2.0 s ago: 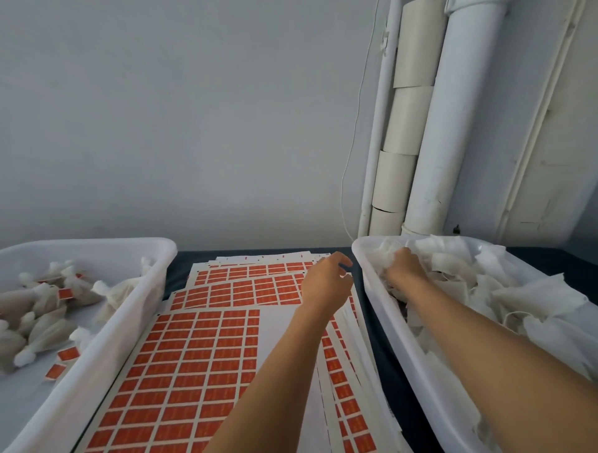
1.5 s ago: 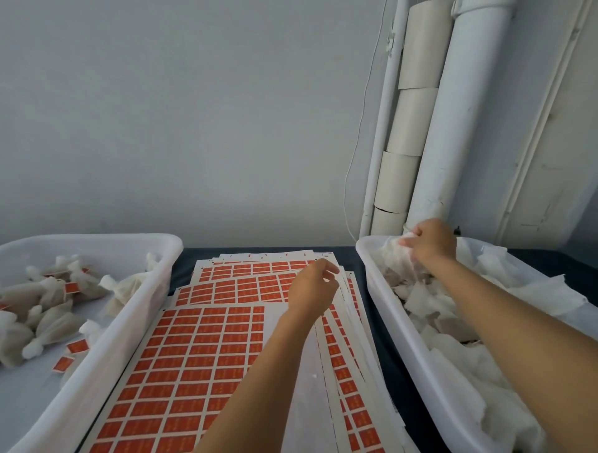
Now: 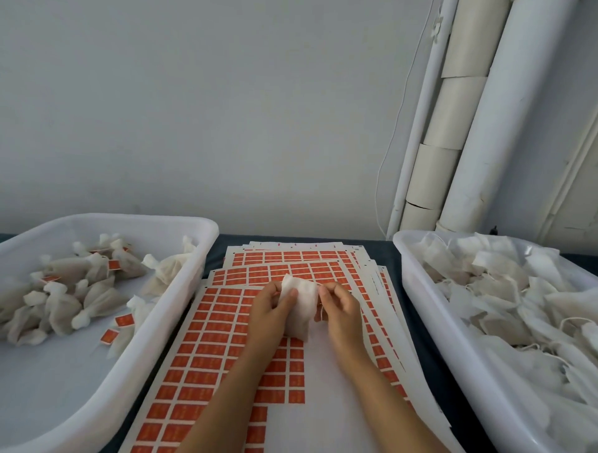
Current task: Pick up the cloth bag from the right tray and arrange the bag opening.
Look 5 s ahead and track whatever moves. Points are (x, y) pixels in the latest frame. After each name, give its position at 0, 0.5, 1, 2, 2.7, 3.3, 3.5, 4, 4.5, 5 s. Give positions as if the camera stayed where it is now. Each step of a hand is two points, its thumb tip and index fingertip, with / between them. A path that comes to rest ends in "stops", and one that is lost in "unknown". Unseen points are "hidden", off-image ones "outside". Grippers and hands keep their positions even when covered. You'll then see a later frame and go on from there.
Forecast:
white cloth drawstring bag: (300, 306) (298, 302) (285, 311) (280, 315) (285, 316) (291, 320) (292, 320) (281, 318) (286, 321) (290, 323)
left hand: (293, 286)/(292, 282) (319, 281)/(305, 276) (302, 298)/(297, 296) (291, 292)/(289, 306) (277, 278)/(305, 286) (289, 293)/(293, 294) (304, 305)/(304, 300) (291, 294)/(299, 297) (285, 290)/(302, 292) (298, 309)/(298, 296)
right hand: (320, 285)/(314, 288) (316, 281)/(310, 286) (303, 298)/(302, 310) (328, 295)/(327, 314) (315, 295)/(308, 314) (313, 292)/(306, 298) (316, 291)/(309, 296) (296, 304)/(292, 310) (299, 302)/(301, 303) (302, 299)/(305, 302)

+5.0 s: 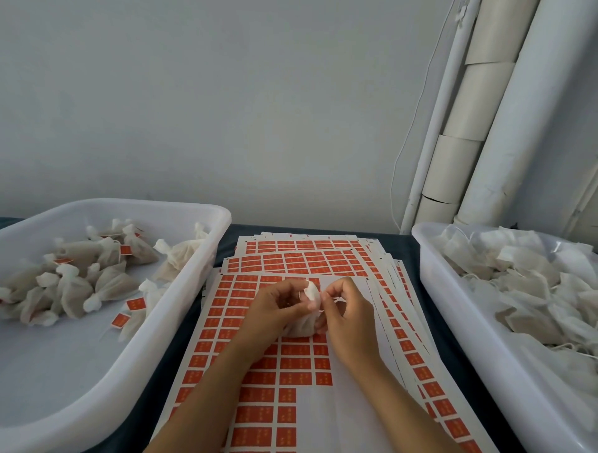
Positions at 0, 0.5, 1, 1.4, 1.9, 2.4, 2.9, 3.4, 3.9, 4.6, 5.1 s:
left hand: (314, 299)/(315, 286) (306, 288)/(303, 292) (319, 297)/(314, 284) (315, 293)/(311, 281) (316, 295)/(310, 283) (304, 288)/(307, 284) (311, 292)/(310, 290) (312, 293)/(311, 290) (311, 295)/(314, 296) (311, 291)/(315, 293) (319, 292)/(320, 299)
right hand: (319, 288)/(322, 291) (311, 293)/(314, 296) (311, 290)/(315, 291) (316, 280)/(319, 266) (308, 288)/(308, 285) (300, 296)/(302, 292) (309, 291)/(310, 290) (325, 282)/(319, 287) (312, 301)/(308, 291) (317, 289)/(317, 287) (321, 288)/(324, 288)

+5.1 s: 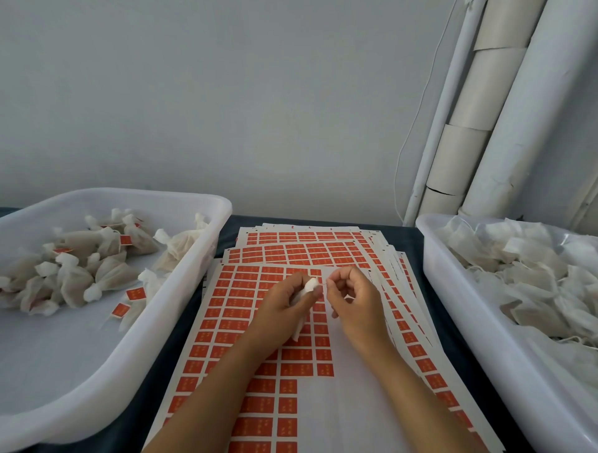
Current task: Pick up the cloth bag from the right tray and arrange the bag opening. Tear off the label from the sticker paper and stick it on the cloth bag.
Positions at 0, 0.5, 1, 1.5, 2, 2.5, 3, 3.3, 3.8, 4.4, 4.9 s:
left hand: (320, 283)/(322, 290) (308, 277)/(312, 300) (310, 278)/(319, 297) (317, 279)/(323, 303) (304, 276)/(307, 302) stops
right hand: (323, 280)/(326, 279) (329, 277)/(333, 277) (310, 292)/(311, 287) (315, 286)/(324, 295) (309, 327)/(310, 311) (315, 369)/(300, 344) (333, 405)/(322, 369) (338, 410)/(329, 378) (320, 372)/(308, 351) (325, 373)/(326, 375) (318, 360)/(319, 358)

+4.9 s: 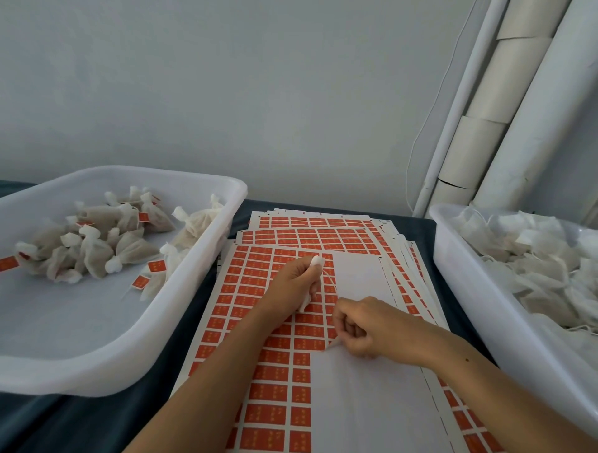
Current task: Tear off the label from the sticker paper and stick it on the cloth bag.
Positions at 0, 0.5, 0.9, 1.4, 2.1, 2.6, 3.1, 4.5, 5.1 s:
white cloth drawstring bag: (309, 287) (309, 286) (308, 286) (300, 289) (300, 291) (315, 298) (318, 304) stops
red sticker label: (320, 344) (319, 345) (332, 298) (350, 246) (340, 262) (360, 250) (345, 265) (341, 269) (340, 271)
left hand: (318, 257)/(320, 282) (317, 258)/(320, 282) (317, 255)/(321, 281) (315, 255)/(321, 267) (297, 250)/(317, 253) (327, 269)/(338, 258) (336, 278)/(343, 252) stops
right hand: (331, 336)/(332, 334) (314, 326)/(326, 316) (334, 277)/(341, 271) (362, 240)/(362, 238) (350, 255)/(345, 248) (372, 246)/(366, 239) (348, 255)/(352, 253) (335, 263)/(348, 257) (337, 263)/(346, 255)

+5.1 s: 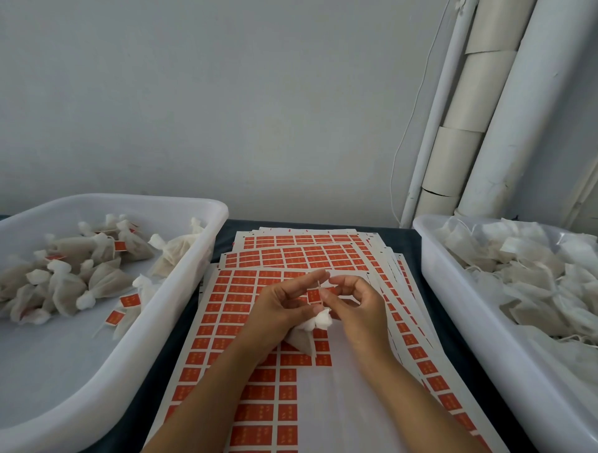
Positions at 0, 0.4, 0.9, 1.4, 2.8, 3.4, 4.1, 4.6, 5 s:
left hand: (320, 304)/(326, 271) (321, 303)/(325, 268) (314, 287)/(315, 285) (316, 288)/(317, 292) (331, 300)/(326, 281) (319, 285)/(326, 295) (323, 287)/(328, 301) (322, 289)/(326, 298) (323, 295)/(327, 300)
right hand: (322, 284)/(331, 275) (318, 287)/(327, 279) (318, 285)/(329, 276) (322, 283)/(327, 271) (326, 285)/(327, 284) (333, 278)/(333, 279) (330, 290)/(331, 287) stops

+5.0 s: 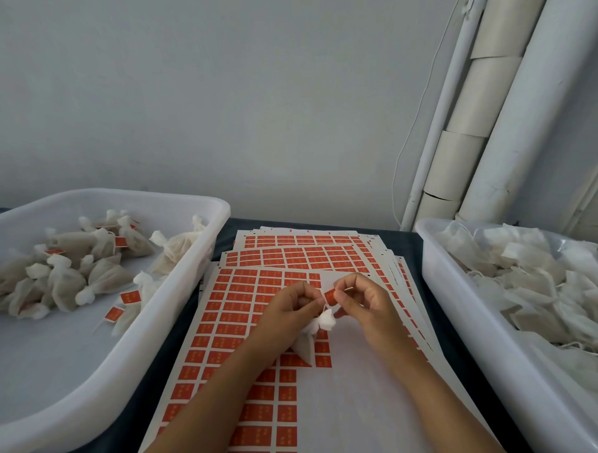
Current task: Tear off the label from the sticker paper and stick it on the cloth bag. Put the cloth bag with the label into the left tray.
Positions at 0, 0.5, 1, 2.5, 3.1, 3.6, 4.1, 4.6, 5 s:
white cloth drawstring bag: (307, 338) (308, 339) (307, 339) (307, 335) (300, 320) (230, 196) (167, 252) stops
left hand: (325, 296)/(328, 302) (326, 298)/(328, 305) (333, 295)/(334, 303) (320, 293)/(326, 307) (305, 336)/(309, 321) (226, 201)/(204, 195) (219, 221)/(183, 200) (360, 243)/(355, 223) (383, 250)/(378, 234)
right hand: (331, 289)/(330, 290) (331, 288)/(333, 290) (325, 292)/(332, 293) (320, 297)/(323, 310) (311, 308)/(306, 313) (229, 205)/(237, 198) (231, 212)/(221, 201) (420, 213)/(403, 210) (446, 245)/(453, 249)

